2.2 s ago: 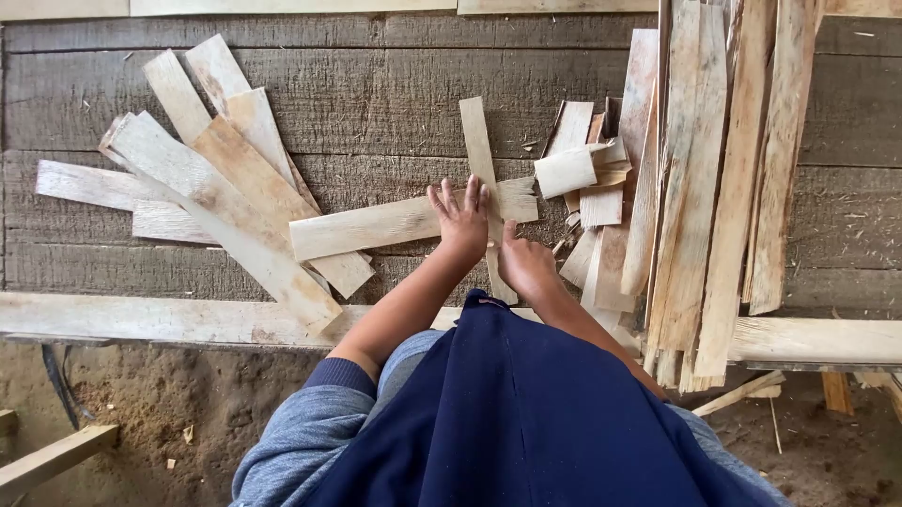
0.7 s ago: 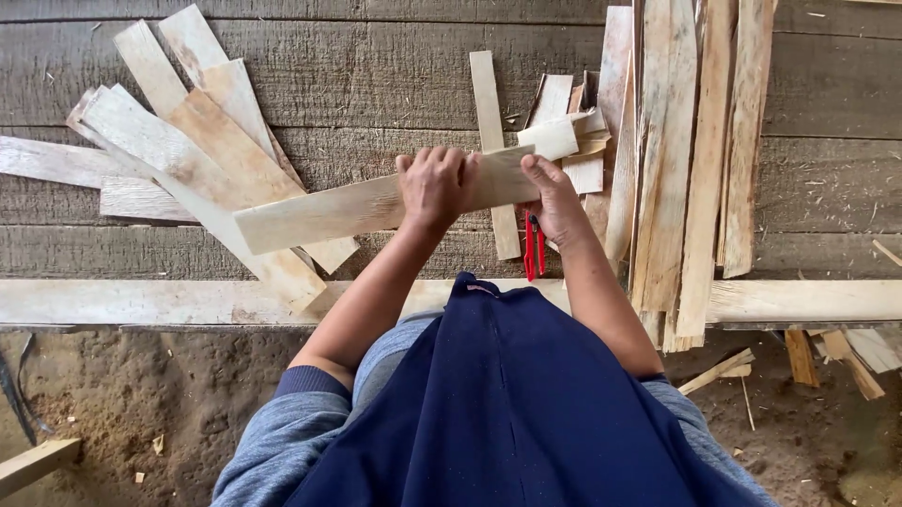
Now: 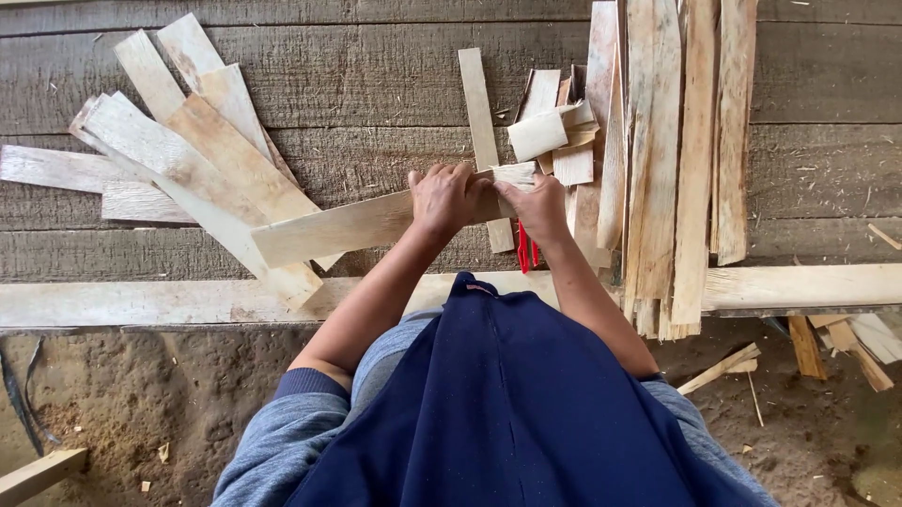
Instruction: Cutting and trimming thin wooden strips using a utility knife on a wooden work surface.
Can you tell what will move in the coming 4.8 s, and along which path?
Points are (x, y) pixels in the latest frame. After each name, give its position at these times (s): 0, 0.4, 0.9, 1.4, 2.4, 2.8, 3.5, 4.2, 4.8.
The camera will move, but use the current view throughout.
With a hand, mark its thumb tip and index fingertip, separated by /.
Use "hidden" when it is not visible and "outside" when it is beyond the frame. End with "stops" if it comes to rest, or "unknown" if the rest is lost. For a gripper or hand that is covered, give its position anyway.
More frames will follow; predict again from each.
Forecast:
red utility knife: (526, 244) (526, 244) (519, 216) (486, 204) (469, 206) (473, 218) (478, 217) (503, 209) (464, 204)
wide pale wood strip: (374, 223) (380, 234) (364, 234) (362, 231) (356, 234) (356, 234) (359, 239) (352, 226) (277, 198)
small square wood offcut: hidden hidden (481, 167) (473, 171) (465, 178) stops
left hand: (484, 184)/(468, 183) (478, 175)/(469, 169) (446, 168)/(439, 159) (453, 195)/(448, 157) (452, 196)/(454, 167) (448, 196)/(451, 167) (448, 210)/(441, 166) (457, 227)/(485, 177) (444, 211)/(458, 164)
right hand: (492, 187)/(510, 188) (501, 163)/(550, 161) (513, 223)/(530, 211) (500, 227)/(493, 201) (486, 245)/(474, 209) (488, 255)/(475, 218) (493, 245)/(483, 212) (485, 222)/(495, 220) (459, 212)/(459, 208)

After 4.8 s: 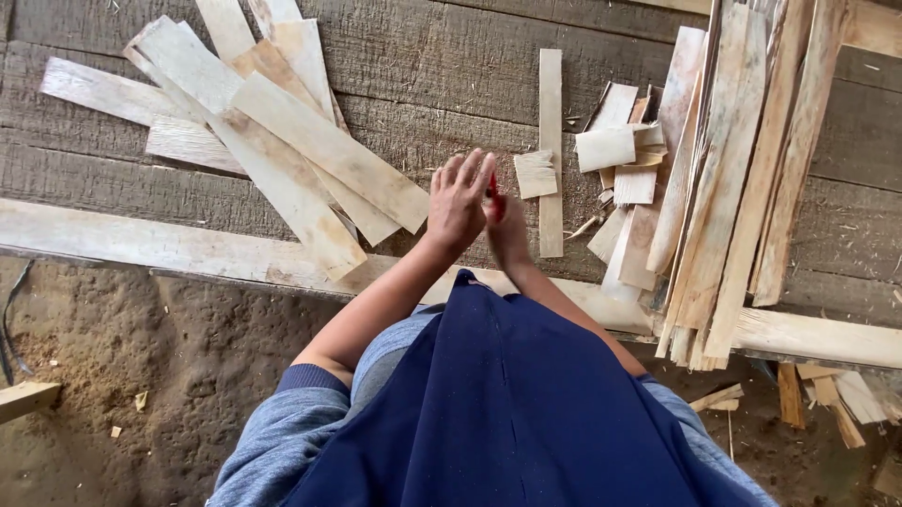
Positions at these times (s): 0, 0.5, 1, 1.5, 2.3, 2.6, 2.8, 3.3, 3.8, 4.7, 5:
red utility knife: (493, 194) (518, 170) (536, 193) (551, 181) (571, 201) (630, 229) (641, 250) (690, 271) (675, 247) (568, 216) (570, 199)
narrow wooden guide slat: (551, 152) (551, 152) (561, 130) (576, 130) (568, 164) stops
small square wood offcut: (534, 173) (544, 154) (609, 177) stops
long speckled wood strip: hidden hidden hidden hidden hidden hidden hidden (662, 224) (601, 206) (475, 130) (469, 127)
long tan wood strip: (761, 176) (761, 176) (761, 176) (761, 176) (761, 176) (761, 176) (717, 224) (753, 240) (726, 234) hidden hidden
left hand: (470, 200)/(492, 154) (469, 222)/(481, 202) (455, 201)/(456, 191) (488, 218)/(511, 193) (545, 229)/(574, 213) (584, 261)/(608, 234) (590, 279)/(614, 254) (589, 283)/(610, 262) (593, 247)/(593, 223) (514, 181)/(509, 160) (509, 183)/(506, 163)
right hand: (482, 203)/(481, 200) (520, 190)/(536, 176) (538, 211)/(550, 204) (560, 204)/(560, 196) (575, 219)/(583, 212) (619, 243)/(641, 245) (622, 254)/(646, 263) (697, 265)/(706, 277) (634, 258)/(649, 260) (576, 227)/(584, 221) (572, 212)/(582, 205)

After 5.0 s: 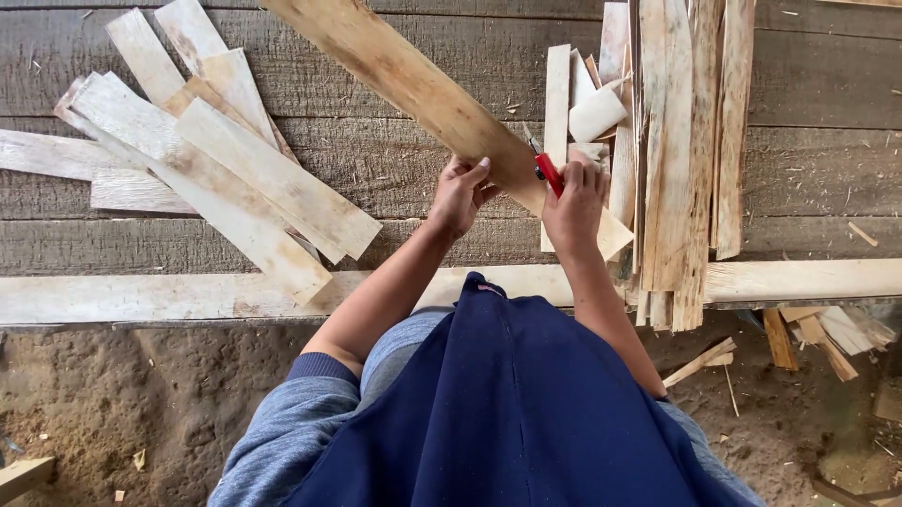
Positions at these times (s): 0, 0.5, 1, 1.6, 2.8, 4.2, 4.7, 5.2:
red utility knife: (547, 170) (455, 197) (498, 163) (508, 159) (509, 150) (422, 180) (424, 188) (503, 151)
long speckled wood strip: (440, 110) (352, 140) (315, 146) (329, 133) (313, 133) (244, 131) (259, 136) (324, 128)
left hand: (485, 162)/(481, 143) (397, 154)/(399, 155) (368, 160)/(368, 159) (386, 155)/(377, 153) (383, 159)/(361, 150) (407, 201)/(404, 177) (388, 199)/(393, 183) (394, 190)/(416, 129)
right hand: (551, 184)/(559, 176) (467, 207)/(467, 199) (499, 175)/(504, 163) (507, 170)/(505, 156) (510, 158)/(509, 147) (414, 209)/(407, 181) (425, 214)/(420, 200) (501, 171)/(501, 163)

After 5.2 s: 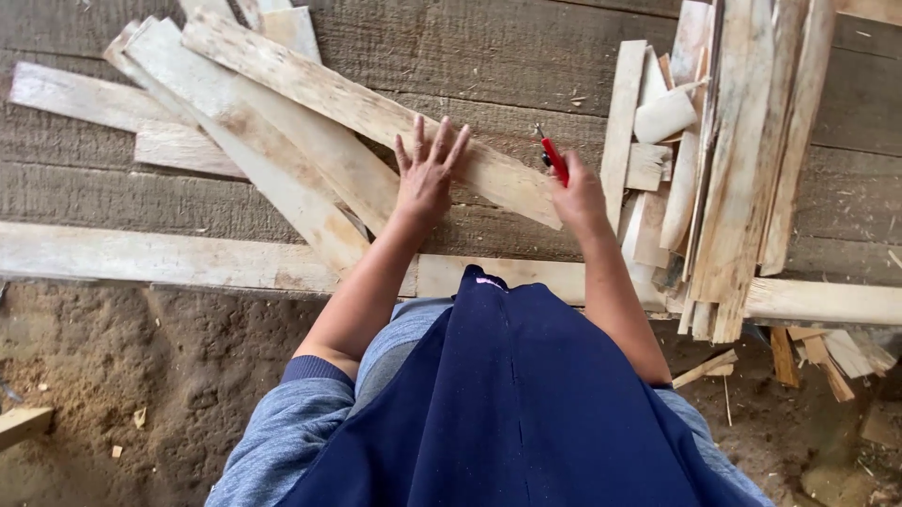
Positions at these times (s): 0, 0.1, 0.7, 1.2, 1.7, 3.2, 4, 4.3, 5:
red utility knife: (554, 161) (575, 163) (579, 171) (557, 165) (505, 164) (659, 225) (682, 242) (679, 238) (640, 249)
long speckled wood strip: (378, 120) (397, 125) (482, 163) (457, 158) (344, 137) (471, 281) stops
bunch of long wood strips: (740, 155) (740, 155) (740, 155) (740, 155) (740, 155) (740, 155) (756, 202) (734, 191) (729, 207)
left hand: (434, 188)/(467, 128) (426, 177)/(458, 116) (480, 193)/(475, 128) (450, 183)/(476, 139) (457, 186)/(492, 131) (632, 264)/(684, 237) (613, 279)/(657, 230) (600, 279)/(642, 223) (612, 254)/(635, 195)
right hand: (549, 180)/(551, 172) (565, 185)/(570, 176) (584, 183)/(587, 172) (565, 179)/(567, 169) (500, 190)/(498, 182) (649, 235)/(670, 231) (670, 244)/(693, 237) (678, 252)/(699, 240) (634, 260)/(663, 244)

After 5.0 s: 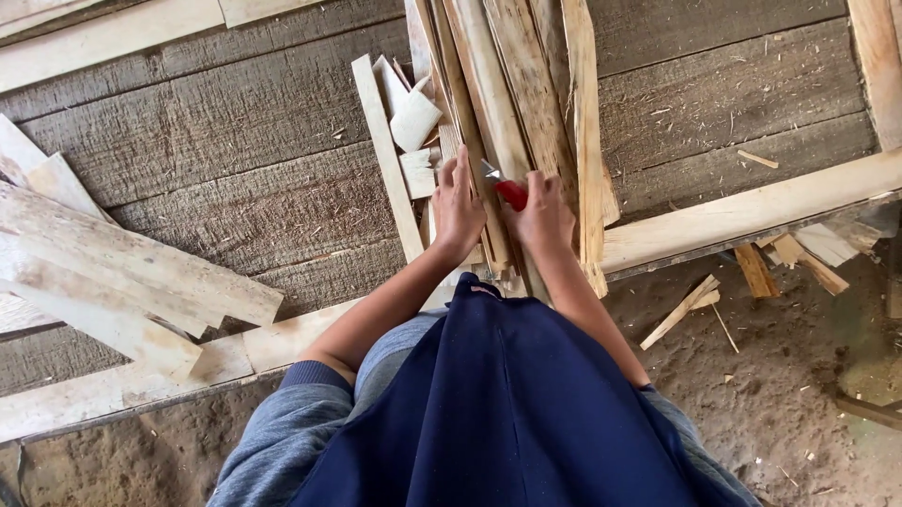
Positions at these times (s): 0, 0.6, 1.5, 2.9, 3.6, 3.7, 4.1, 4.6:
red utility knife: (510, 192) (498, 198) (466, 189) (468, 167) (440, 186) (429, 201) (416, 213) (421, 216)
narrow wooden guide slat: (388, 159) (388, 159) (388, 159) (452, 106) (410, 112) (399, 130) (387, 149) (395, 155)
long dark-stained wood strip: (472, 141) (467, 141) (438, 120) (268, 190) (338, 163) (337, 165) (399, 157) (391, 160)
bunch of long wood strips: (533, 120) (541, 126) (547, 90) stops
left hand: (470, 203)/(463, 141) (466, 204)/(460, 160) (455, 155)/(445, 132) (327, 189)/(309, 205) (336, 194)/(323, 144) (337, 189)/(321, 146) (398, 189)/(379, 149) (392, 196)/(375, 152)
right hand: (509, 204)/(528, 180) (512, 211)/(524, 193) (466, 199)/(463, 177) (476, 184)/(483, 155) (420, 194)/(438, 157) (418, 206)/(434, 165) (411, 224)/(421, 177) (421, 227)/(427, 179)

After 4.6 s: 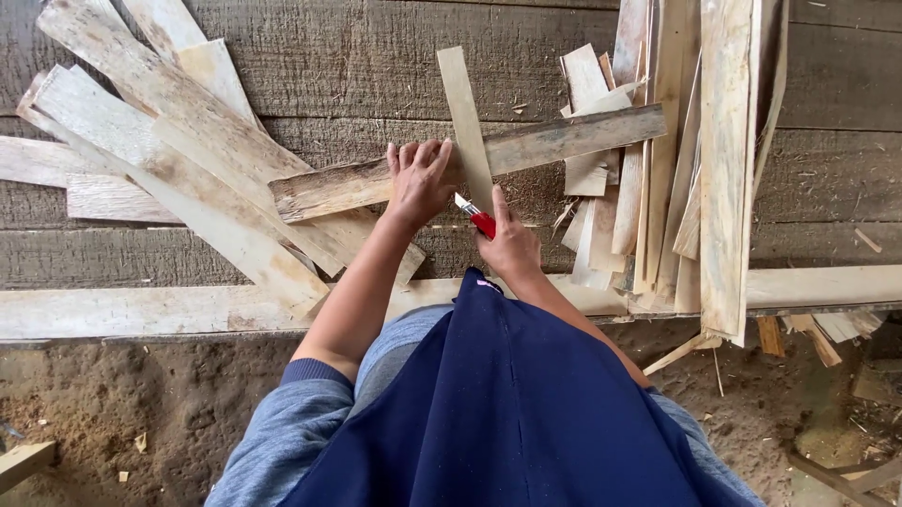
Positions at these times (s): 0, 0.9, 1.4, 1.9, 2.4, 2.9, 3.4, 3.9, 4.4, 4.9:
red utility knife: (481, 221) (452, 229) (462, 231) (501, 185) (466, 166) (462, 173) (472, 204) (460, 163) (465, 200) (464, 165)
narrow wooden guide slat: (469, 152) (442, 168) (447, 161) (445, 170) stops
long dark-stained wood strip: (472, 159) (447, 158) stops
right hand: (478, 232)/(497, 186) (449, 245)/(468, 195) (453, 245)/(473, 193) (486, 186)/(496, 186) (456, 171)/(467, 172) (452, 183)/(467, 182) (464, 209)/(479, 214) (448, 174)/(465, 174) (457, 207)/(472, 209) (456, 172)/(470, 173)

